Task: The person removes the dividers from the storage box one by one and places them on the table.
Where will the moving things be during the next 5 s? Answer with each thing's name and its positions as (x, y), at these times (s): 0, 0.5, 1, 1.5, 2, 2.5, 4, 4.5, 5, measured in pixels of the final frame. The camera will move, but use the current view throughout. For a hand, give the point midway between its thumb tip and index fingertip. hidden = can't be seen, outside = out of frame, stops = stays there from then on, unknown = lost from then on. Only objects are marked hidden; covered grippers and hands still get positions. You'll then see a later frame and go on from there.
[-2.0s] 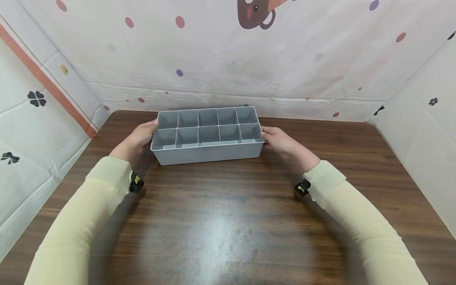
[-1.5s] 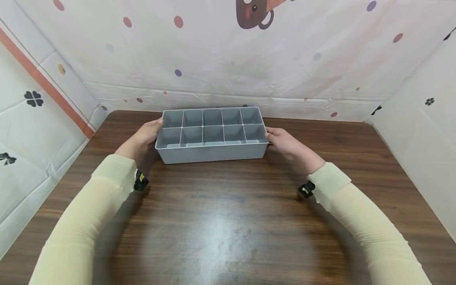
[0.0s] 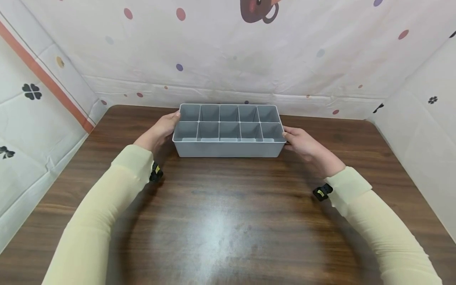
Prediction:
gray compartment storage box: (229, 131) (234, 131) (238, 131) stops
gray square divider: (261, 131) (266, 132) (270, 133) (273, 134) stops
gray square divider: (240, 131) (246, 131) (249, 132) stops
left hand: (180, 110) (185, 111) (189, 111) (191, 110) (192, 111) stops

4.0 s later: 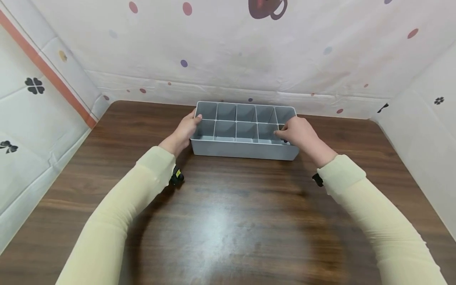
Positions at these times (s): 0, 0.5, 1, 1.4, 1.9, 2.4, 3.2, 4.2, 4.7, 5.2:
gray square divider: (279, 135) (279, 135) (279, 135) (279, 135) (280, 133) (280, 131) (281, 128) (284, 127) (285, 124) (278, 122)
right hand: (285, 137) (286, 134) (286, 135) (287, 133) (289, 130) (291, 126) (294, 119) (299, 115) (301, 112) (294, 111)

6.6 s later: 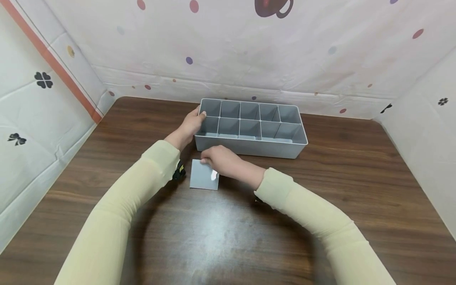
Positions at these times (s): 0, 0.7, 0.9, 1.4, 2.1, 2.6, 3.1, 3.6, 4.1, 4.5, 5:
right hand: (202, 164) (197, 163) (198, 164) (200, 164) (256, 124) (268, 128) (265, 134) (266, 136) (267, 135) stops

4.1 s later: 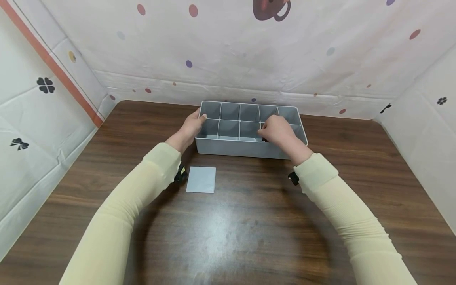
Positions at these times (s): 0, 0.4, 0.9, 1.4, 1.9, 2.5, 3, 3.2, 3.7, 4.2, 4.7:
gray square divider: (261, 132) (261, 132) (262, 132) (261, 131) (261, 130) (262, 129) (263, 126) (263, 125) (264, 124) (264, 123) (263, 119)
right hand: (267, 137) (267, 134) (268, 134) (268, 134) (269, 132) (269, 129) (272, 123) (272, 123) (274, 121) (273, 120) (277, 115)

